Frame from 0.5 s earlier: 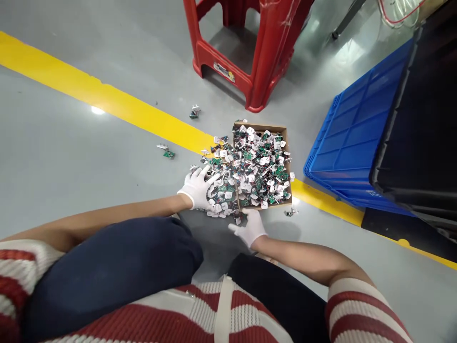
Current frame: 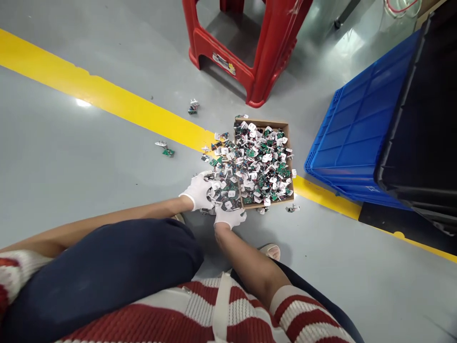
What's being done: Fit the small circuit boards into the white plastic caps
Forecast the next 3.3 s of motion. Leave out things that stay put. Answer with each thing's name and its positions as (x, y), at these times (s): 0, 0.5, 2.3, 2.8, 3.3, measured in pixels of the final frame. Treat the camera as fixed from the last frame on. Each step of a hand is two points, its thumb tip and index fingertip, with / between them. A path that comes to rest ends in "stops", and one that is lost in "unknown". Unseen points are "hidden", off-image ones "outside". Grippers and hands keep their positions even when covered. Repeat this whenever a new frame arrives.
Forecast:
small circuit board with white cap: (292, 208) (292, 208) hidden (294, 178) hidden
handful of small circuit boards with white caps: (218, 147) (218, 147) (228, 164) (252, 155) hidden

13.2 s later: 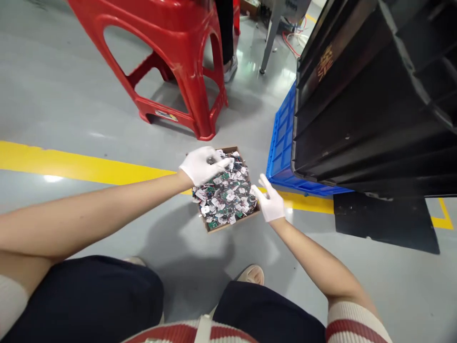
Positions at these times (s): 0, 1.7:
right hand: (255, 189)/(263, 175) (231, 182)/(230, 158)

